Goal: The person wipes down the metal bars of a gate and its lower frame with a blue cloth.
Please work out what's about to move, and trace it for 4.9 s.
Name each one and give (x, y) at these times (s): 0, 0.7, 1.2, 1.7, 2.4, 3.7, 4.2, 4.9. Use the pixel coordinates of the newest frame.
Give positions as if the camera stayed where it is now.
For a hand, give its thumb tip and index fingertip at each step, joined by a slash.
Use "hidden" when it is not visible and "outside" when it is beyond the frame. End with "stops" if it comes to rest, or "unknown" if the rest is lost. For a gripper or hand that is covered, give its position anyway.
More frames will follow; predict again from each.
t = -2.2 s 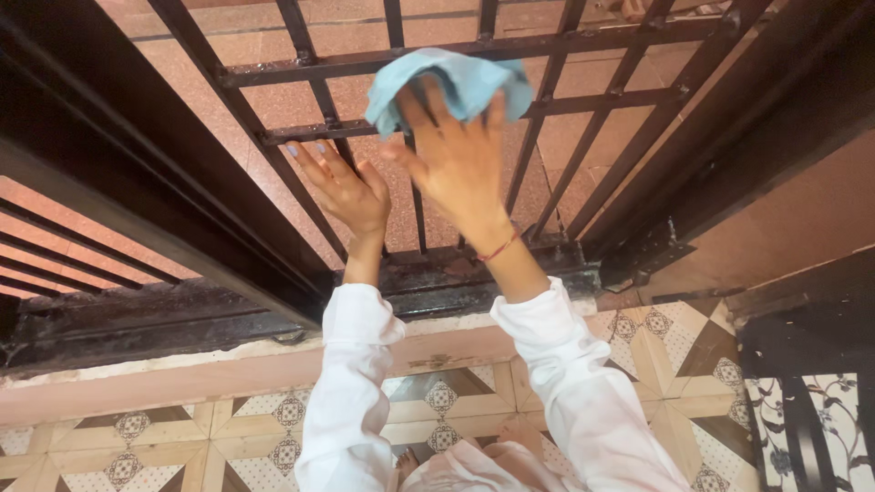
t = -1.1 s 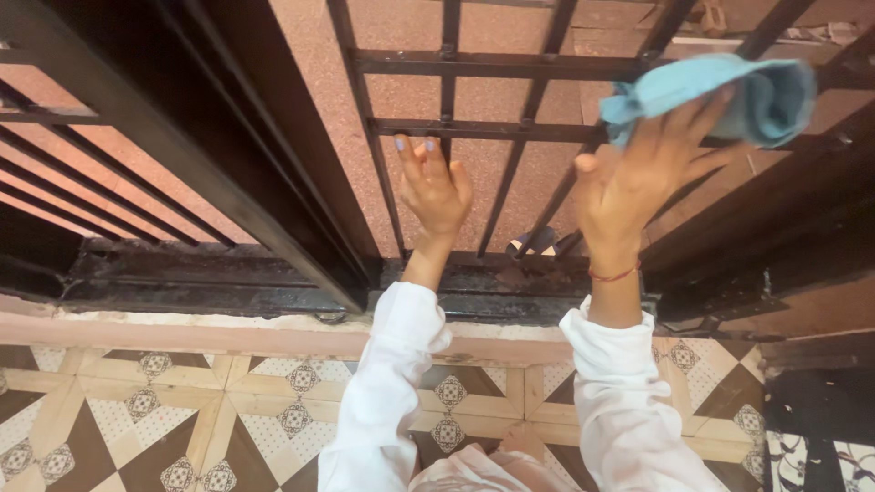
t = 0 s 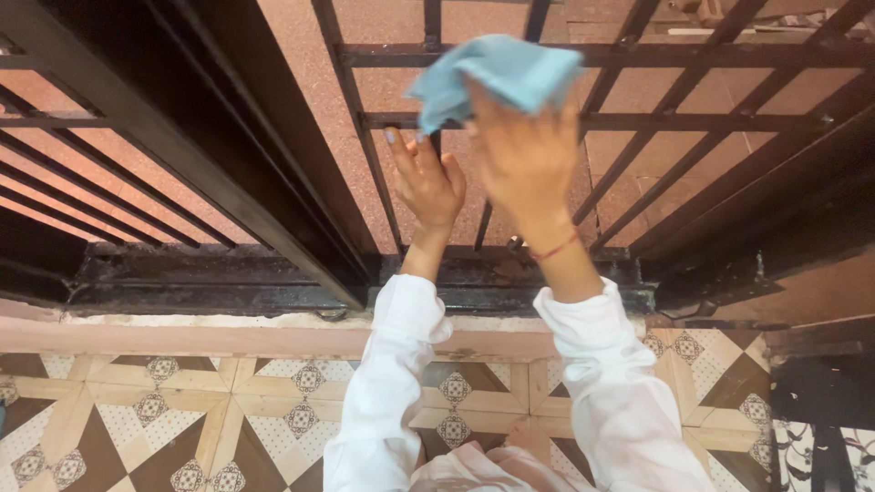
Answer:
blue cloth: (495, 77) (850, 99) (868, 128) (707, 242) outside (864, 144) (830, 102) (821, 111)
right hand: (470, 124)/(476, 79) (797, 131)/outside (846, 143)/outside (745, 235)/(753, 230) (846, 134)/outside outside/(868, 133) (809, 98)/(861, 77) (840, 100)/outside

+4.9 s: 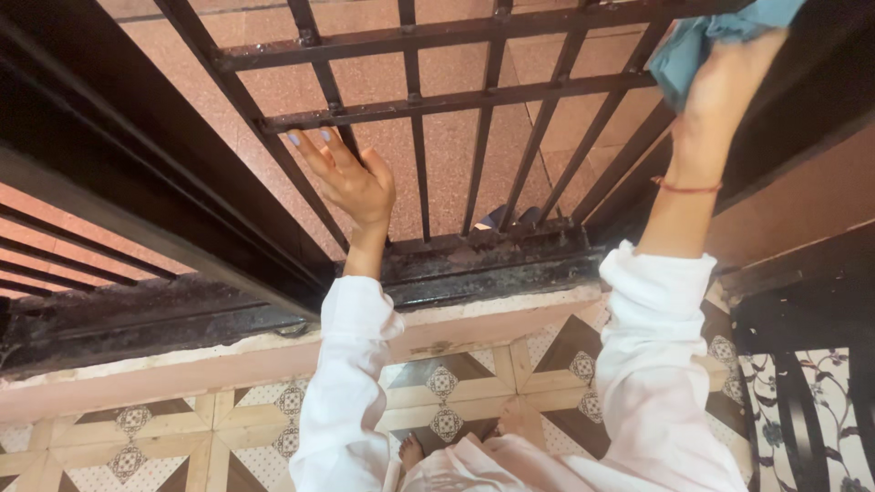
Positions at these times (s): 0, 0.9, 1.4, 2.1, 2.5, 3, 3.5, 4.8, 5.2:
blue cloth: (708, 44) (709, 89) (587, 184) (559, 210) (560, 208) (656, 64) (631, 126) outside (687, 8)
left hand: (357, 146)/(321, 126) (359, 144)/(323, 123) (353, 144)/(319, 124) (342, 146)/(321, 114) stops
right hand: (722, 30)/outside (696, 99)/(717, 77) (586, 188)/(584, 197) (560, 208)/(556, 208) (562, 204)/(561, 200) (645, 75)/(644, 74) (644, 125)/(617, 111) (684, 9)/outside (681, 14)/outside

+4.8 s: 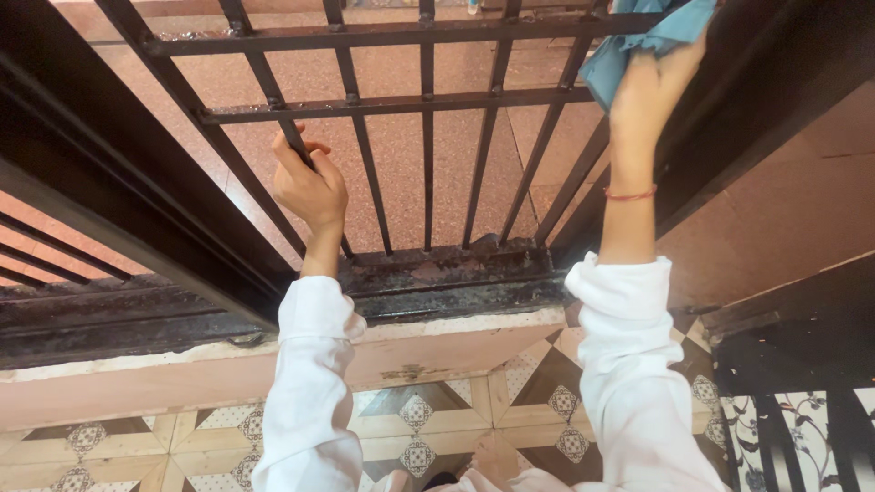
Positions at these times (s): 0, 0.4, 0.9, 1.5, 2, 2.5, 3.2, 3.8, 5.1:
blue cloth: (645, 41) (641, 49) (626, 89) (543, 211) (531, 233) (615, 143) (643, 45) (648, 39) (610, 110)
right hand: (639, 50)/(670, 18) (636, 54)/(670, 15) (615, 103)/(633, 84) (541, 222)/(544, 209) (532, 243)/(535, 232) (615, 146)/(617, 123) (636, 47)/(674, 1) (643, 41)/(674, 3) (601, 119)/(610, 101)

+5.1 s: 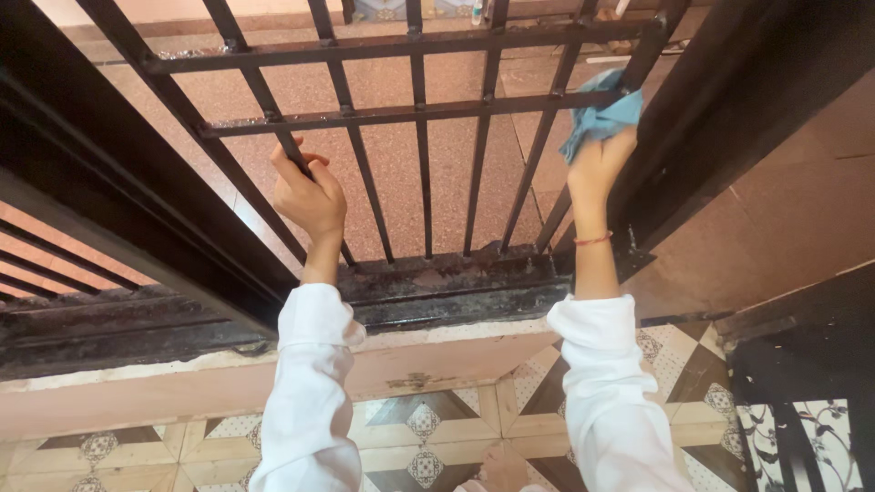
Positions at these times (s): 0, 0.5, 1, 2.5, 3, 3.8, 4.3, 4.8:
blue cloth: (603, 115) (567, 180) (546, 216) (540, 271) (503, 226) (537, 155) (511, 218) (500, 236)
right hand: (595, 123)/(603, 105) (562, 175)/(567, 164) (549, 209)/(545, 210) (536, 284)/(542, 267) (502, 227)/(507, 216) (531, 155)/(535, 136) (500, 216)/(509, 206) (502, 236)/(499, 222)

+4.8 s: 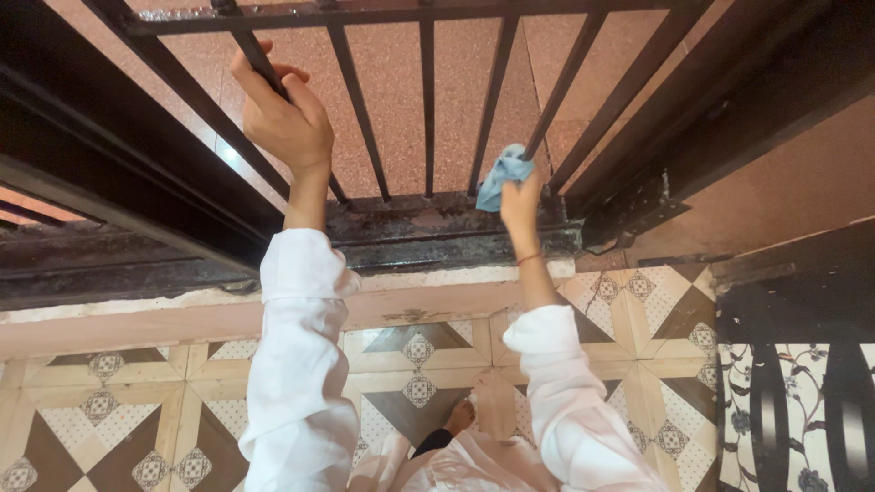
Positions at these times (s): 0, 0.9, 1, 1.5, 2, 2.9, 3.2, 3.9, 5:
blue cloth: (505, 175) (562, 41) (570, 40) (564, 70) (524, 144) (536, 98) (567, 29) (552, 91) (491, 217)
right hand: (506, 175)/(504, 159) (566, 51)/(594, 17) (571, 38)/(587, 4) (568, 67)/(561, 49) (517, 140)/(524, 129) (541, 104)/(544, 79) (573, 18)/outside (547, 82)/(547, 70) (485, 229)/(473, 220)

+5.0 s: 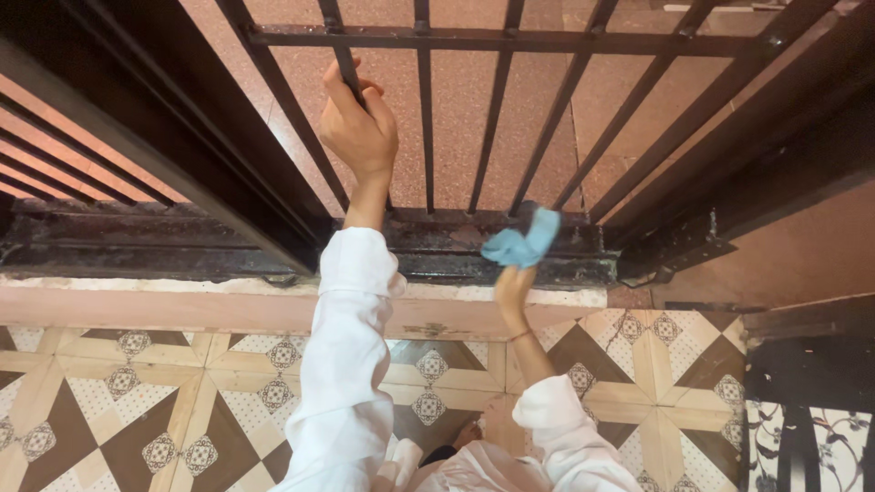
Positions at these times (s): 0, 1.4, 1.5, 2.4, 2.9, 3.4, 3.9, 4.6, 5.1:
blue cloth: (522, 241) (539, 148) (531, 156) (507, 211) (552, 105) (568, 114) (528, 160) (511, 221) (470, 214)
right hand: (515, 252)/(504, 241) (535, 141)/(534, 127) (527, 151)/(527, 139) (507, 220)/(518, 196) (547, 117)/(559, 74) (562, 100)/(551, 85) (524, 159)/(524, 140) (499, 231)/(509, 204) (448, 220)/(489, 192)

